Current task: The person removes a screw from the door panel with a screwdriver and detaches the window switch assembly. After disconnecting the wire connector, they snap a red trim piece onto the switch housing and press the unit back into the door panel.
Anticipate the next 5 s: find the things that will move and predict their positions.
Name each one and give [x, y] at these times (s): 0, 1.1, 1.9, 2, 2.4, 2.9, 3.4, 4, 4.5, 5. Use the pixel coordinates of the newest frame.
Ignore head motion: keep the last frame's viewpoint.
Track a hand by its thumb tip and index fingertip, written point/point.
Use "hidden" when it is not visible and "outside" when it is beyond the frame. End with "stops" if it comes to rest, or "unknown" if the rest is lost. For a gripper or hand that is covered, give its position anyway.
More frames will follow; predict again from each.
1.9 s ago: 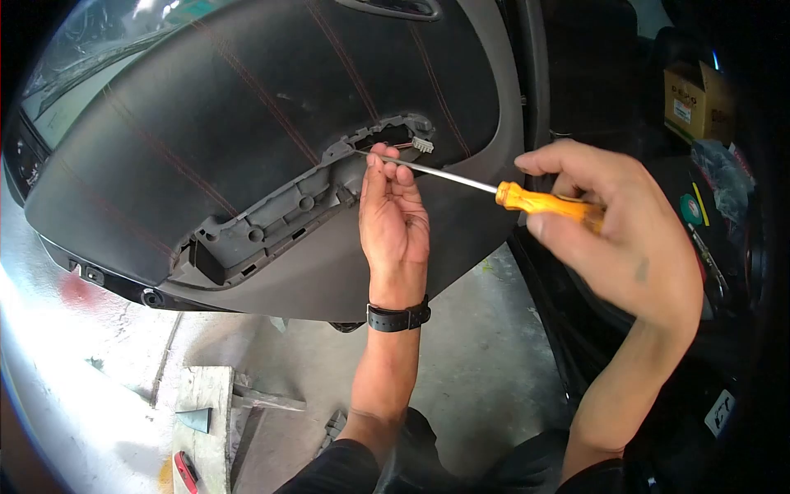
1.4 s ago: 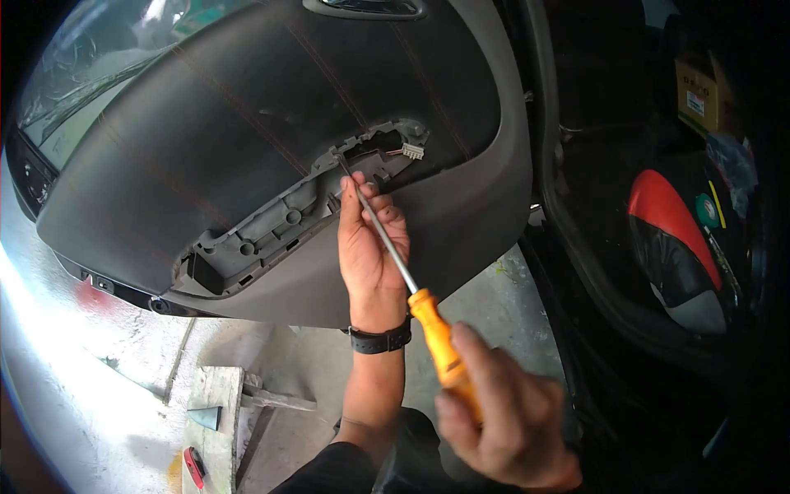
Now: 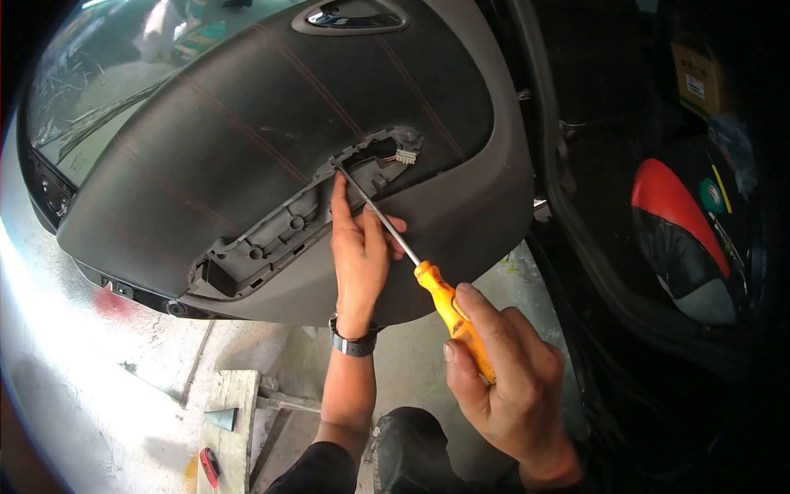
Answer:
yellow-handled screwdriver: [425, 272] [447, 256] [416, 219] [413, 210] [409, 206] [401, 223] [395, 221] [396, 224] [394, 239] [382, 229]
left hand: [372, 206]/[342, 177] [366, 200]/[342, 175] [352, 192]/[376, 173] [348, 184]/[372, 171] [343, 179]/[368, 176] [334, 185]/[362, 182] [329, 184]/[356, 181] [323, 178]/[349, 178] [322, 187]/[346, 184] [352, 266]/[379, 247]
right hand: [451, 348]/[468, 289] [492, 326]/[485, 272] [456, 275]/[472, 213] [457, 282]/[475, 198] [457, 265]/[490, 202] [439, 311]/[499, 241] [431, 305]/[467, 256] [418, 305]/[464, 252] [454, 324]/[458, 258] [472, 314]/[404, 243]

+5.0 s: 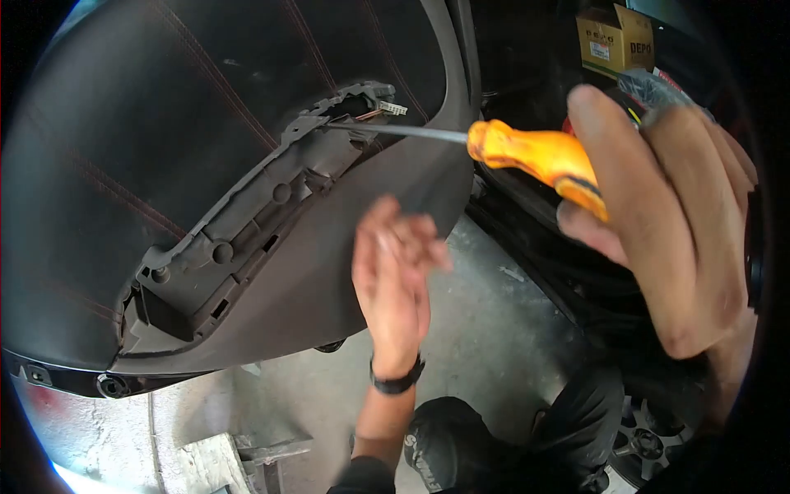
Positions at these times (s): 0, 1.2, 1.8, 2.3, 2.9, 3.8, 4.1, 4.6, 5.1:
yellow-handled screwdriver: [488, 142] [505, 143] [498, 131] [506, 139] [481, 128] [490, 162] [490, 173] [492, 152] [475, 168]
right hand: [611, 204]/[601, 121] [581, 170]/[566, 124] [560, 139]/[557, 134] [554, 158]/[567, 170] [518, 161]/[536, 117] [513, 200]/[547, 151] [515, 204]/[548, 167] [502, 190]/[554, 169] [485, 177]/[534, 238]

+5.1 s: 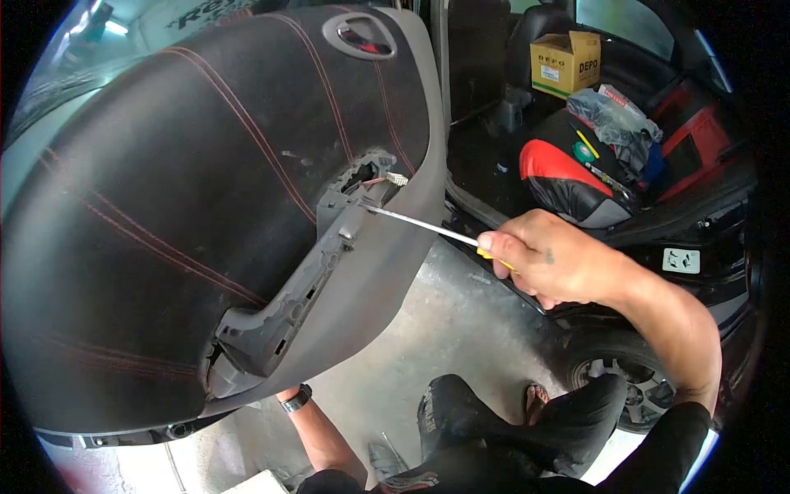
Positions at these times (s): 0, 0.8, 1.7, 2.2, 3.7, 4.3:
yellow-handled screwdriver: [478, 245] [477, 255] [496, 397] [497, 419] [407, 418] [391, 422]
right hand: [485, 253]/[510, 279] [500, 261]/[523, 271] [514, 421]/[508, 399] [539, 426]/[535, 412] [485, 423]/[457, 419] [513, 421]/[428, 435]

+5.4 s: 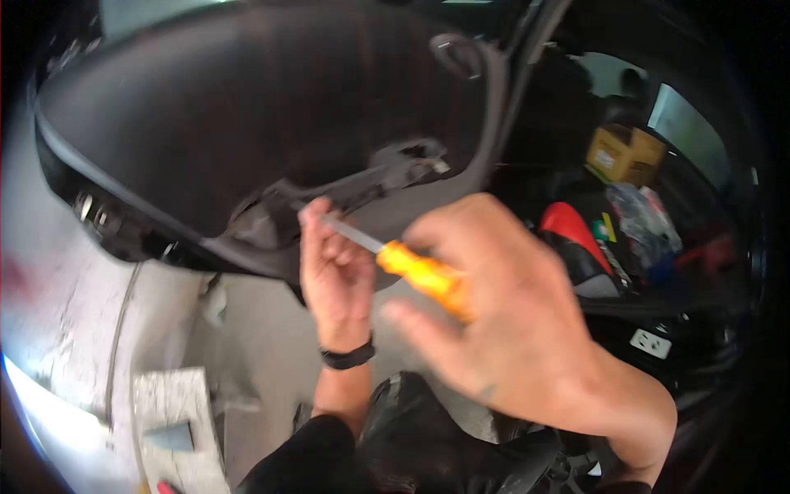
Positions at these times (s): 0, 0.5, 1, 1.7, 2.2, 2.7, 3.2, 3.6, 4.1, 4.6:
yellow-handled screwdriver: [390, 256] [596, 238] [605, 287] [569, 340] [360, 273] [303, 275] [311, 271] [320, 264] [505, 400] [370, 430]
left hand: [304, 216]/[322, 203] [299, 205]/[314, 197] [293, 205]/[311, 199] [299, 214]/[315, 196] [283, 202]/[300, 200] [273, 205]/[296, 204] [275, 203]/[298, 202] [273, 202]/[296, 200] [387, 278]/[415, 292] [361, 401]/[370, 405]
right hand: [412, 301]/[427, 238] [446, 291]/[453, 250] [433, 308]/[473, 303] [418, 306]/[446, 261] [431, 345]/[443, 284] [430, 324]/[436, 274] [424, 341]/[416, 275] [394, 324]/[401, 272] [478, 431]/[508, 392] [420, 450]/[425, 432]

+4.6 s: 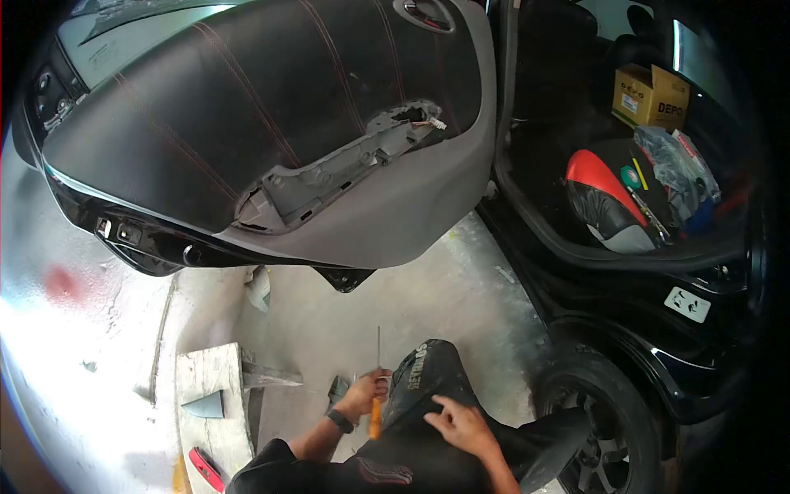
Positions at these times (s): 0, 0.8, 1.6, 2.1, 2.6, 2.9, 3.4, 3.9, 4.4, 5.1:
yellow-handled screwdriver: [377, 395] [343, 463] [349, 454] [340, 465] [326, 481] [326, 481] hidden hidden hidden hidden
red window switch assembly: [206, 469] [206, 469] [206, 469] [206, 469] [206, 469] [206, 469] [209, 433] [435, 290] [406, 221] [439, 193]
left hand: [382, 369]/[391, 373] [343, 451]/[343, 451] [356, 463]/[356, 461] [351, 461]/[351, 461] [325, 427]/[327, 435] [223, 448]/[212, 440] [222, 442]/[206, 434] [408, 283]/[450, 278] [379, 211]/[425, 212] [438, 198]/[436, 190]
right hand: [427, 419]/[437, 401] [580, 323]/[589, 311] [591, 308]/[612, 302] [585, 316]/[607, 308] [577, 323]/[601, 327] [598, 315]/[616, 314] [583, 326]/[606, 319] [509, 328]/[517, 320] [459, 189]/[463, 182] [426, 143]/[431, 125]

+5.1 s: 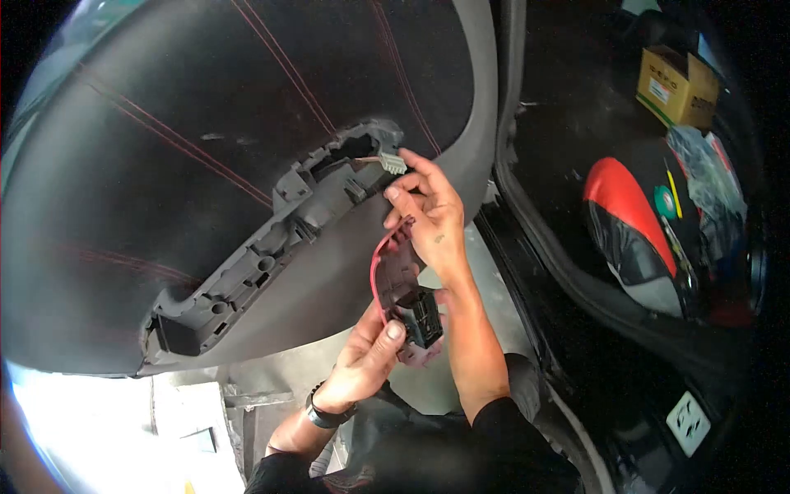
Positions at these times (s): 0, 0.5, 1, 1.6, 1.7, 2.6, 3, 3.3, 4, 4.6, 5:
red window switch assembly: [405, 294] [376, 280] [386, 275] [368, 228] [370, 223] [391, 206] [410, 177] [445, 142] [429, 128] [428, 137] [416, 142]
white wire connector: [393, 163] [399, 161] [393, 174] [402, 181] [402, 181] [411, 174] [415, 171] [397, 162] [399, 150] [388, 153] [381, 156]
left hand: [398, 323]/[406, 273] [405, 300]/[348, 233] [360, 283]/[389, 254] [362, 259]/[362, 221] [369, 260]/[358, 217] [397, 246]/[349, 203] [397, 221]/[360, 170] [407, 175]/[386, 136] [390, 144]/[381, 119] [386, 157]/[385, 112] [364, 167]/[376, 119]
right hand: [391, 191]/[401, 155] [400, 177]/[388, 148] [399, 165]/[381, 157] [400, 179]/[387, 166] [403, 180]/[389, 168] [400, 172]/[385, 163] [405, 178]/[388, 166] [390, 169]/[378, 150] [384, 159]/[380, 141] [377, 172]/[381, 142] [370, 175]/[377, 141]

